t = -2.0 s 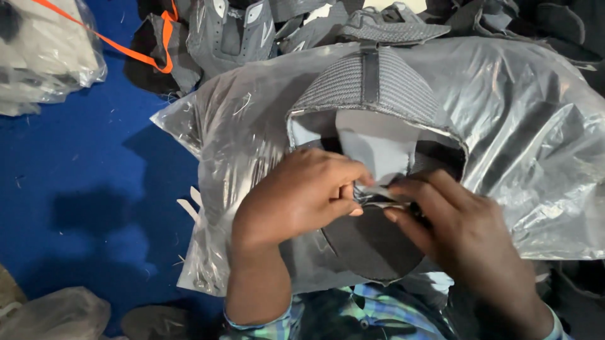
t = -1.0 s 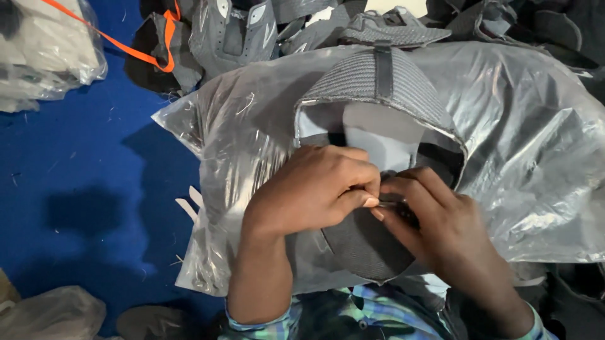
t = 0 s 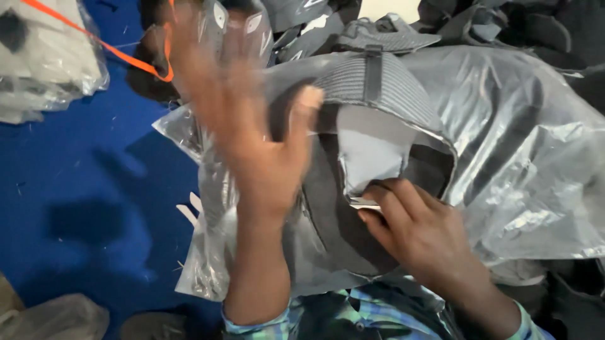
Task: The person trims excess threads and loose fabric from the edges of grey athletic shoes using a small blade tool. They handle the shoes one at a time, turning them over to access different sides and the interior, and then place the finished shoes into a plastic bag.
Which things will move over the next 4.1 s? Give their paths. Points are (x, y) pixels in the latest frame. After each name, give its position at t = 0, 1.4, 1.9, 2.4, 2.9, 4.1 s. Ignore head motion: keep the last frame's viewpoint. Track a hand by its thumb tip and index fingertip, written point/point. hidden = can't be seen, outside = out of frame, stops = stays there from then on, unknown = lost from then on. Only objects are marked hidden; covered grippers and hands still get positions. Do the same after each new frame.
grey knit shoe upper: (376, 161) (354, 173) (392, 163) (399, 82) (372, 85) (366, 105)
small metal thread snips: (369, 202) (476, 133) (511, 102) (555, 63) (474, 91) (486, 83)
left hand: (308, 107)/(258, 70) (458, 137)/(450, 121) (284, 14)/outside (354, 62)/outside (274, 29)/(356, 33) (294, 20)/(283, 1)
right hand: (362, 216)/(371, 195) (448, 151)/(450, 144) (463, 133)/(461, 120) (512, 55)/(502, 64) (442, 79)/(448, 77) (457, 74)/(454, 81)

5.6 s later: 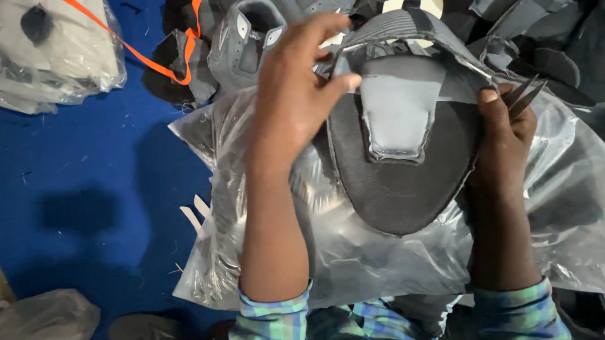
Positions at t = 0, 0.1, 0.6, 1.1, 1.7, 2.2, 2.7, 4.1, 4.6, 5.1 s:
grey knit shoe upper: (405, 123) (404, 123) (411, 112) (429, 146) (428, 154) (439, 154) (445, 151) (396, 38) (366, 28) (375, 37)
small metal thread snips: (520, 99) (520, 99) (530, 95) (560, 131) (444, 84) (477, 71) (488, 113) (513, 53) (505, 67) (514, 66)
left hand: (353, 68)/(332, 12) (357, 70)/(346, 26) (346, 24)/(336, 24) (384, 38)/(370, 46) (409, 46)/(389, 57) (425, 59)/(408, 71) (391, 48)/(377, 38) (398, 51)/(369, 72) (397, 57)/(366, 84) (411, 70)/(373, 90)
right hand: (487, 93)/(483, 102) (487, 92)/(482, 105) (503, 91)/(502, 83) (517, 120)/(546, 74) (430, 83)/(443, 72) (469, 87)/(479, 77) (447, 107)/(493, 55) (459, 46)/(457, 45) (465, 51)/(468, 49) (476, 50)/(477, 42)

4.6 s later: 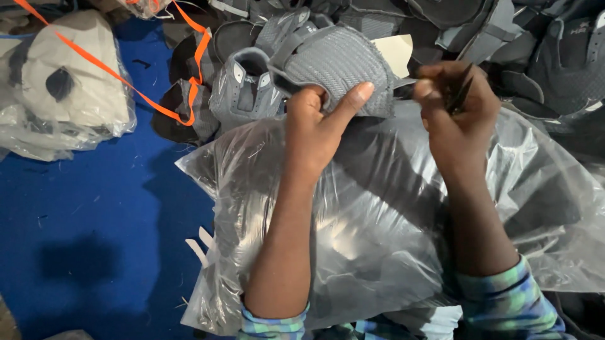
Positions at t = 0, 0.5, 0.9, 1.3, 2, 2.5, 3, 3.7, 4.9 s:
grey knit shoe upper: (338, 68) (347, 75) (345, 72) (345, 73) (339, 74) (317, 76) (335, 84) stops
small metal thread snips: (459, 93) (466, 91) (418, 102) (436, 91) (433, 108) (425, 115) (418, 123) (410, 121) (417, 127)
left hand: (367, 90)/(344, 113) (380, 100)/(351, 118) (375, 98)/(364, 105) (377, 102)/(362, 110) (329, 73)/(335, 80) (286, 69)/(280, 97) (321, 78)/(329, 76) (315, 81)/(325, 87) (318, 81)/(330, 81)
right hand: (425, 81)/(427, 79) (433, 80)/(434, 73) (399, 98)/(414, 77) (421, 89)/(432, 85) (394, 111)/(422, 63) (449, 81)/(456, 63) (397, 131)/(394, 109) (397, 125)/(403, 118) (398, 137)/(396, 114)

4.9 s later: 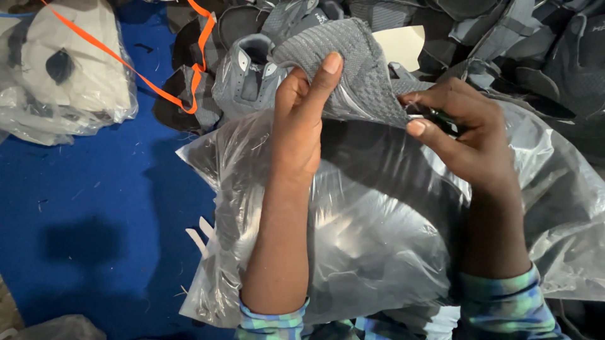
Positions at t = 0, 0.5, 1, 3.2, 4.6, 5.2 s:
grey knit shoe upper: (348, 72) (350, 78) (358, 131) hidden hidden hidden
grey knit shoe upper: (406, 81) (406, 81) (406, 81) (406, 81) (394, 175) (372, 180)
small metal thread snips: (433, 118) (430, 122) hidden hidden (423, 290) (483, 199)
left hand: (331, 66)/(343, 67) (338, 67)/(350, 62) (257, 58)/(307, 67) (339, 62)/(338, 25) (401, 133)/(381, 84) (397, 159)/(392, 154)
right hand: (411, 128)/(411, 104) (405, 129)/(415, 116) (556, 76)/(529, 84) (558, 134)/(552, 104) (412, 272)/(401, 242) (470, 217)/(473, 173)

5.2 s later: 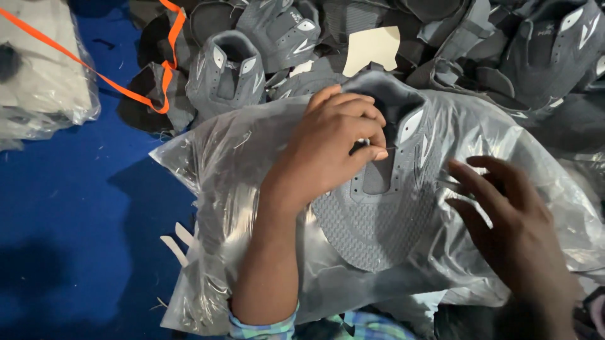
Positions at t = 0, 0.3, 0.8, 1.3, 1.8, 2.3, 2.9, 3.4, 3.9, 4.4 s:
grey knit shoe upper: (376, 175) (376, 177) (372, 170) (426, 129) (436, 124) (404, 156) (388, 150) (388, 142) (377, 143) (380, 140)
small metal thread snips: (461, 190) (414, 162) (430, 165) (477, 117) (493, 112) (447, 133) (449, 189) (436, 181) (421, 177) (425, 161)
left hand: (382, 155)/(377, 150) (387, 167)/(378, 161) (312, 83)/(273, 32) (362, 91)/(354, 57) (359, 112)/(343, 123) (368, 171)/(347, 76) (366, 155)/(372, 81) (378, 175)/(389, 139) (383, 166)/(393, 157) (389, 146)/(382, 138)
right hand: (450, 207)/(451, 165) (407, 173)/(411, 145) (415, 171)/(424, 150) (429, 125)/(464, 67) (445, 103)/(487, 61) (419, 138)/(425, 94) (428, 194)/(435, 166) (416, 180)/(422, 162) (403, 181)/(411, 165) (412, 175)/(430, 142)

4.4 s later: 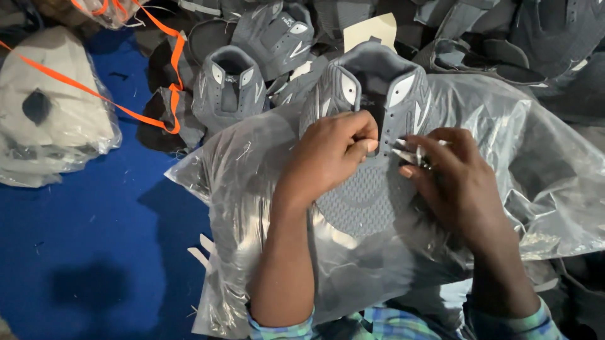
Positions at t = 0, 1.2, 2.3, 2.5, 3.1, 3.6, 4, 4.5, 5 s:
grey knit shoe upper: (367, 140) (367, 138) (371, 139) (370, 140) (364, 140) (366, 140) (372, 136) (396, 107) (364, 103)
small metal thread snips: (416, 156) (396, 163) (377, 164) (375, 167) (410, 160) (394, 115) (436, 104) (506, 86) (532, 133)
left hand: (376, 145)/(369, 138) (346, 127)/(305, 61) (348, 160)/(349, 164) (360, 150)/(360, 148) (377, 117)/(375, 111) (374, 127)/(370, 120) (380, 120)/(366, 75) (357, 116)/(353, 80) (268, 106)/(308, 67)
right hand: (403, 171)/(419, 136) (386, 175)/(393, 153) (376, 174)/(378, 154) (382, 177)/(382, 160) (399, 180)/(401, 157) (399, 126)/(401, 111) (424, 98)/(434, 65) (478, 109)/(460, 77) (496, 117)/(541, 73)

